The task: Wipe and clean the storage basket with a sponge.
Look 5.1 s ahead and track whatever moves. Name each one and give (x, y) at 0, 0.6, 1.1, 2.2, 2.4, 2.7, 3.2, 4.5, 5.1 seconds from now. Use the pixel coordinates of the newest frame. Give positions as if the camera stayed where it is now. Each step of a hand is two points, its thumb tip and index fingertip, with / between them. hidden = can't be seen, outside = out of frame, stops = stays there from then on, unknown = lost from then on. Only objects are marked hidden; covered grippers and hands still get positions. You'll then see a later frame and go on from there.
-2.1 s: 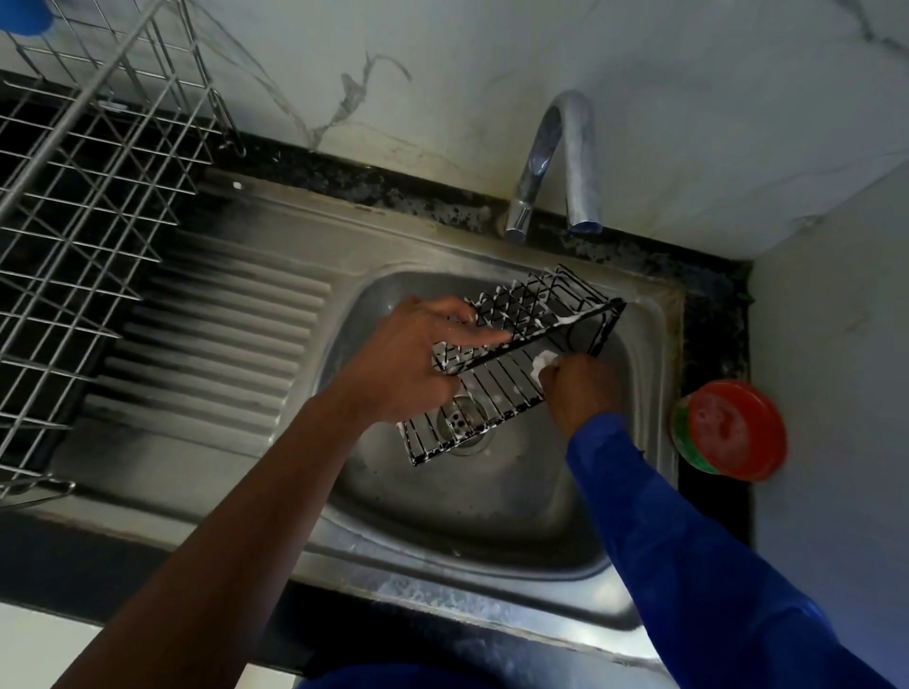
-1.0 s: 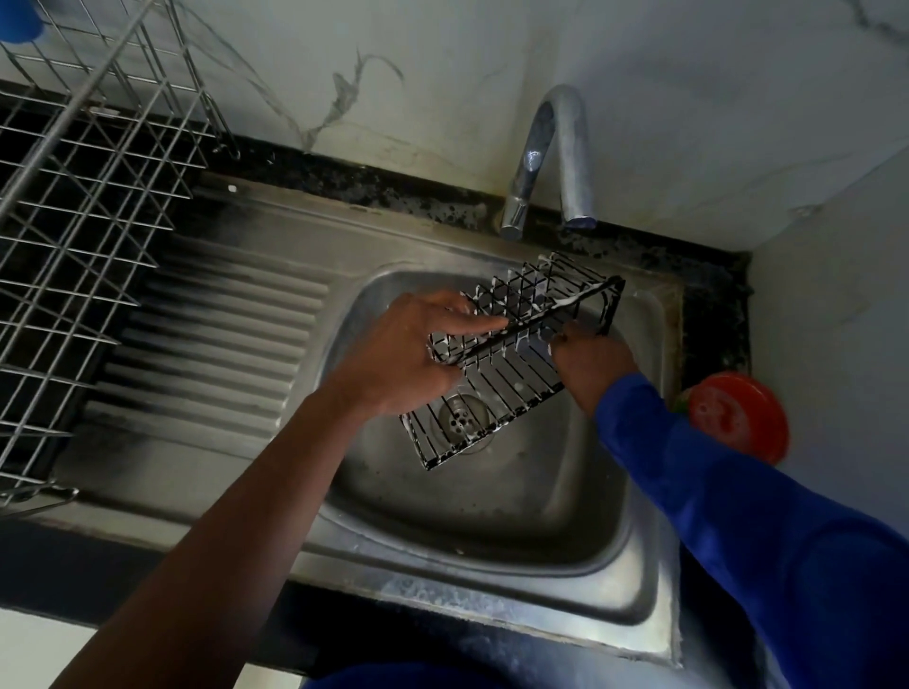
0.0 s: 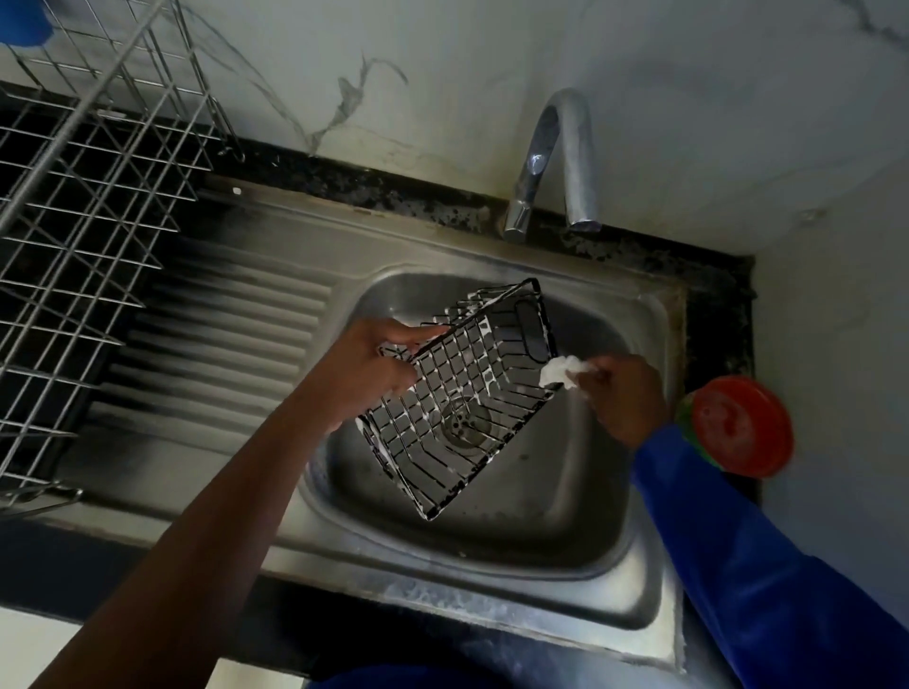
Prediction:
small metal wire basket: (459, 391) (478, 382) (508, 362) (513, 350) (517, 347) (509, 349) (493, 344) (424, 413) (470, 381)
small white soapy sponge: (562, 372) (564, 377) (462, 474) (425, 423) (415, 452) (422, 439) (485, 437) (440, 381) (488, 290)
left hand: (411, 383)/(447, 327) (408, 428)/(422, 357) (442, 406)/(429, 375) (448, 389)/(435, 361) (442, 383)/(430, 360) (447, 384)/(432, 366) (445, 372)/(437, 358) (390, 350)/(388, 329) (439, 382)/(415, 352)
right hand: (578, 368)/(576, 375) (555, 382)/(548, 369) (477, 463)/(457, 455) (435, 422)/(424, 426) (417, 443)/(413, 425) (427, 450)/(421, 445) (481, 438)/(473, 424) (461, 392)/(441, 381) (507, 326)/(507, 317)

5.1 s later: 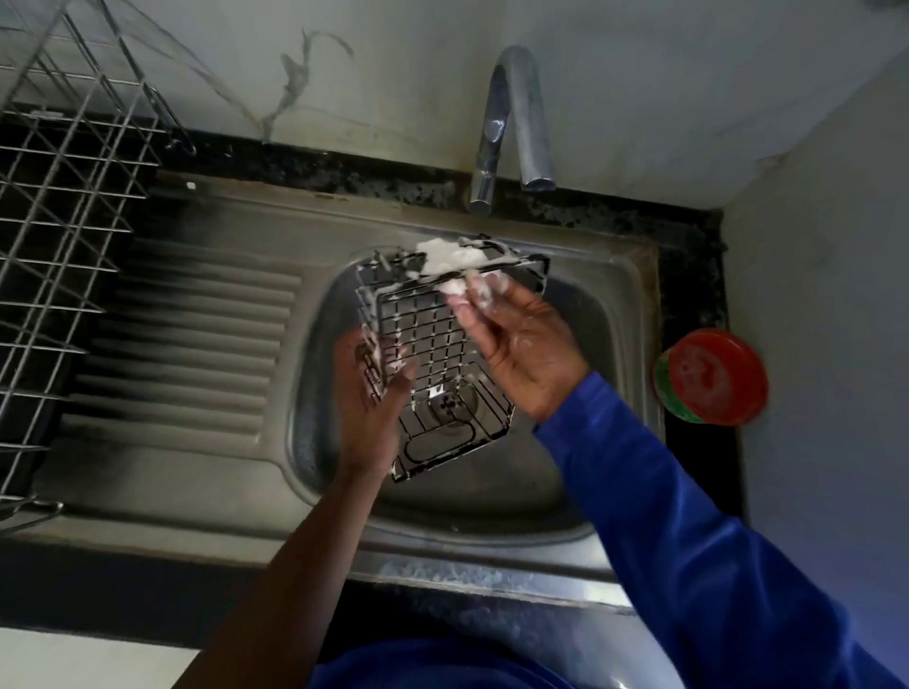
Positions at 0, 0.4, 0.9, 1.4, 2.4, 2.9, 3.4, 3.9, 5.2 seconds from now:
small metal wire basket: (443, 355) (447, 344) (431, 326) (440, 307) (451, 317) (458, 309) (452, 312) (462, 314) (451, 309)
small white soapy sponge: (452, 261) (454, 256) (448, 291) (437, 400) (420, 424) (446, 390) hidden hidden (415, 436)
left hand: (413, 360)/(387, 332) (416, 351)/(384, 313) (397, 339)/(371, 312) (397, 317)/(373, 291) (406, 327)/(398, 315) (415, 315)/(398, 292) (412, 314)/(390, 296) (422, 317)/(403, 294) (398, 306)/(390, 292)
right hand: (474, 296)/(472, 287) (477, 292)/(475, 283) (470, 306)/(455, 297) (448, 402)/(431, 384) (434, 415)/(417, 405) (457, 399)/(445, 387) (478, 420)/(463, 407) (476, 400)/(464, 385) (440, 437)/(402, 422)

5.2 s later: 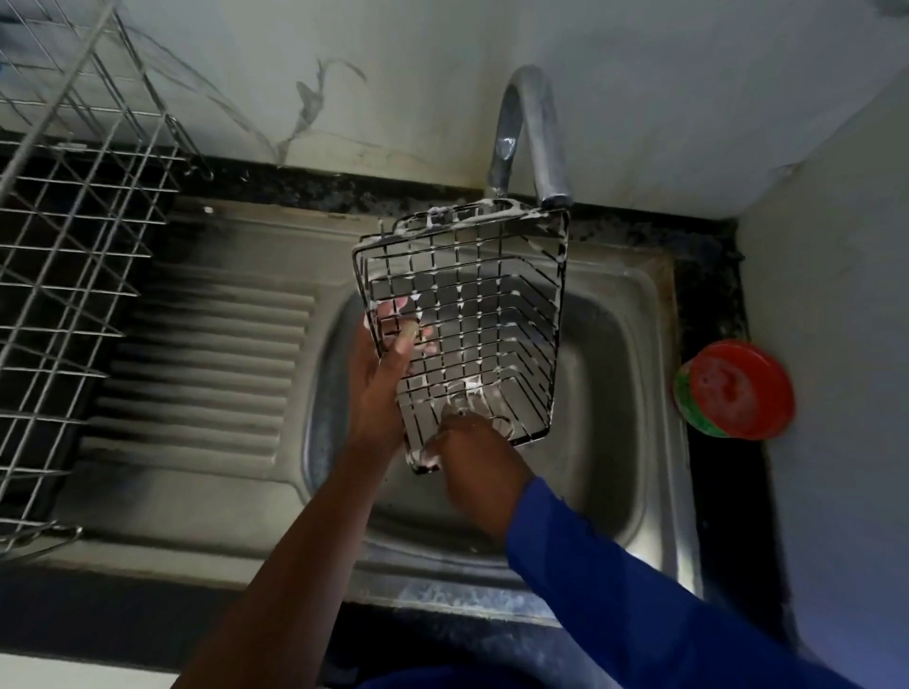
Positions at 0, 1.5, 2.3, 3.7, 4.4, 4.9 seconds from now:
small metal wire basket: (466, 327) (456, 392) (462, 382) (426, 388) (440, 395) (460, 410)
small white soapy sponge: (430, 456) (553, 373) (494, 394) (507, 377) (454, 385) (480, 375)
left hand: (413, 326)/(404, 311) (440, 381)/(438, 388) (458, 373)/(452, 371) (429, 393)/(408, 385) (440, 403)/(428, 369) (481, 418)/(466, 374)
right hand: (456, 456)/(417, 441) (546, 388)/(533, 359) (517, 409)/(511, 369) (518, 388)/(513, 376) (470, 394)/(453, 378) (502, 383)/(485, 370)

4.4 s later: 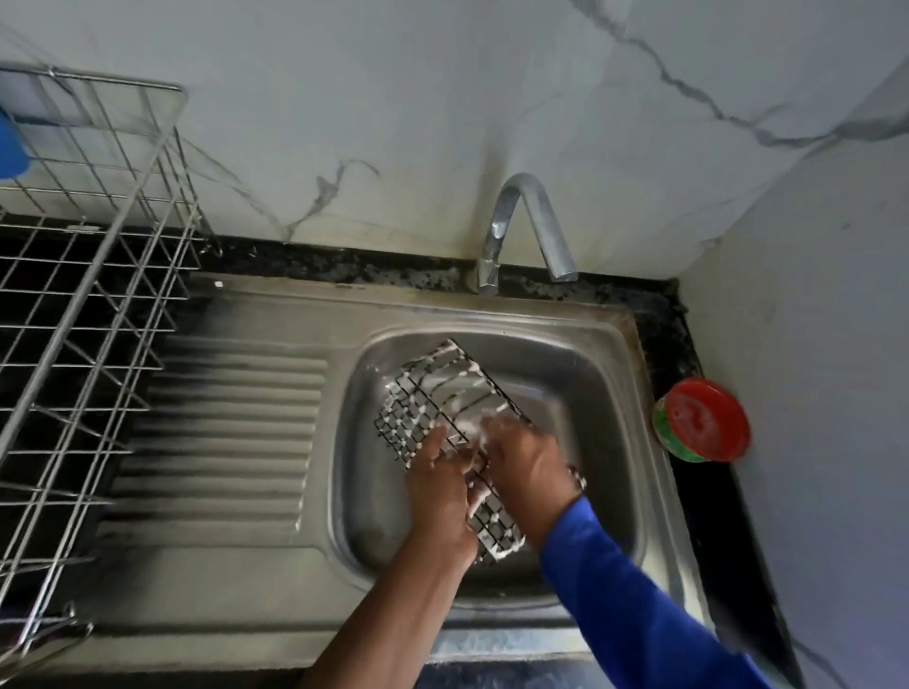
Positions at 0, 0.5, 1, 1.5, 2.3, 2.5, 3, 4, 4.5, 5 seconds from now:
small metal wire basket: (466, 443) (485, 456) (497, 427) (498, 427) (479, 422) (483, 422) (480, 410) (499, 423) stops
small white soapy sponge: (479, 433) (498, 423) (534, 390) (497, 397) (533, 409) (536, 410) (535, 410) (549, 373) (543, 362) (491, 378)
left hand: (469, 451)/(452, 420) (508, 461)/(486, 423) (515, 451)/(480, 415) (529, 466)/(502, 409) (516, 471)/(485, 398) (506, 465)/(482, 399) (483, 433)/(476, 389) (512, 452)/(492, 404) (531, 451)/(495, 405) (527, 457)/(510, 404)
right hand: (494, 441)/(477, 427) (518, 429)/(501, 417) (549, 398)/(537, 391) (521, 407)/(503, 402) (540, 433)/(525, 421) (540, 427)/(526, 418) (550, 425)/(534, 424) (558, 393)/(551, 400) (555, 369)/(544, 363) (507, 389)/(502, 404)

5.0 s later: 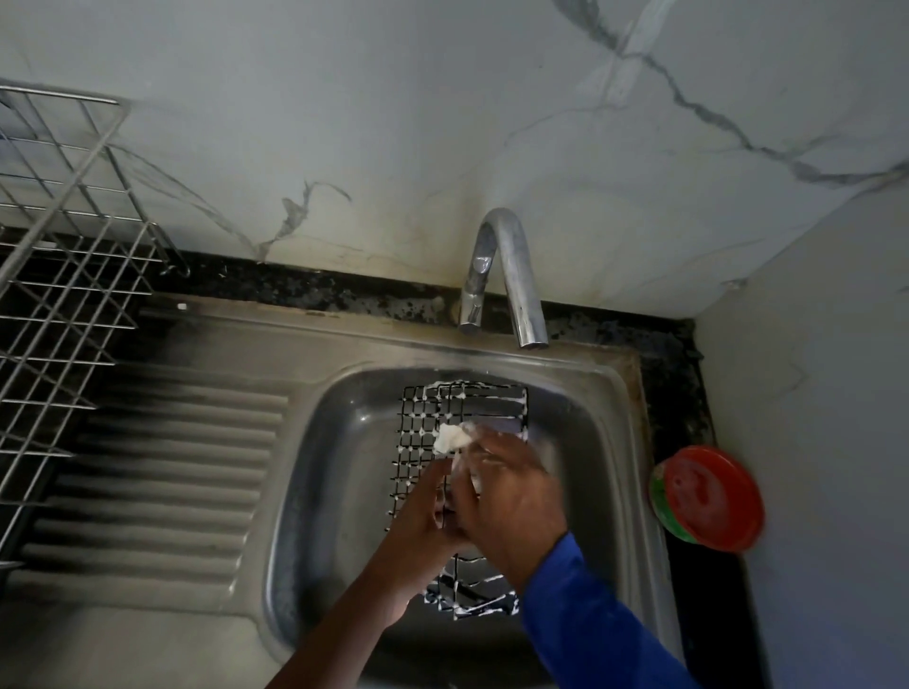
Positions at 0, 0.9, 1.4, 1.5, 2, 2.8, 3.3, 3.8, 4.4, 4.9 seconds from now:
small metal wire basket: (457, 494) (429, 484) (435, 468) (439, 467) (433, 472) (432, 491) (423, 500) (427, 515) (429, 498) (434, 504)
small white soapy sponge: (453, 440) (491, 426) (512, 427) (541, 432) (515, 436) (528, 456) (527, 452) (525, 452) (460, 506) (448, 470)
left hand: (488, 536)/(475, 470) (477, 534)/(464, 505) (464, 552)/(463, 527) (465, 552)/(467, 526) (463, 559)/(473, 526) (437, 553)/(467, 527) (416, 558)/(448, 539) (399, 601)/(445, 575) (403, 609)/(457, 567) (407, 607)/(460, 574)
right hand: (470, 456)/(465, 471) (524, 445)/(497, 419) (543, 429)/(519, 420) (549, 431)/(530, 427) (539, 447)/(508, 430) (539, 464)/(517, 446) (540, 446)/(518, 439) (548, 446)/(527, 432) (461, 534)/(459, 501) (475, 477)/(460, 469)

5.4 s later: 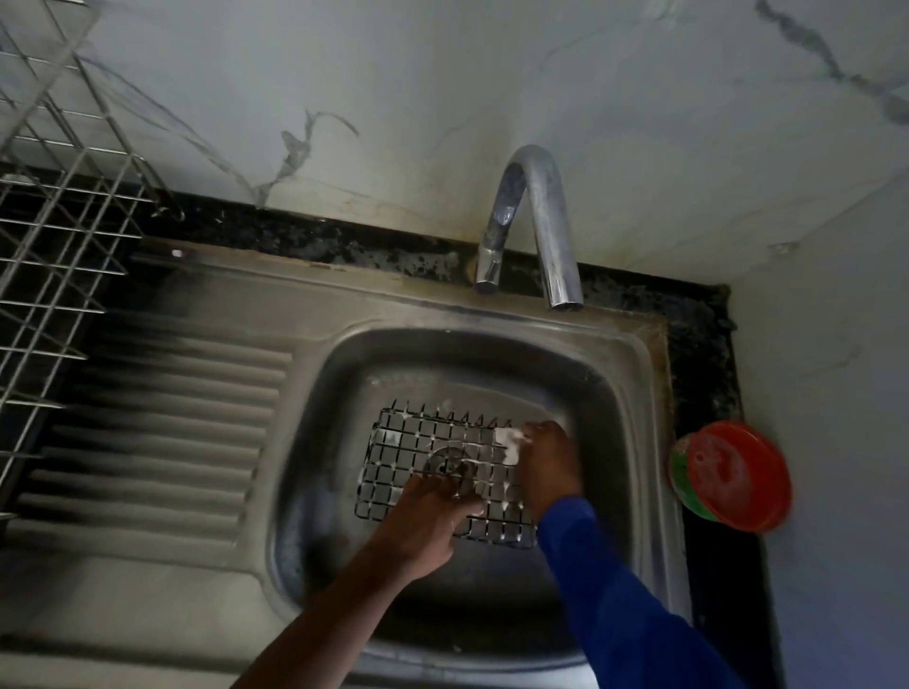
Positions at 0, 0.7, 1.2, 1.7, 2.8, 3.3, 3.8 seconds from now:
small metal wire basket: (447, 473) (453, 464) (457, 461) stops
small white soapy sponge: (508, 443) (467, 437) (405, 433) (430, 411) (378, 461) (418, 465) (450, 445)
left hand: (450, 516)/(489, 491) (468, 508)/(470, 509) (394, 483)/(391, 432) (384, 490)/(377, 438) (384, 485)/(383, 481) (397, 488)/(391, 419) (400, 505)/(399, 422)
right hand: (528, 454)/(517, 429) (477, 439)/(469, 436) (418, 428)/(412, 436) (432, 419)/(421, 408) (380, 462)/(377, 456) (426, 479)/(421, 478) (470, 441)/(465, 437)

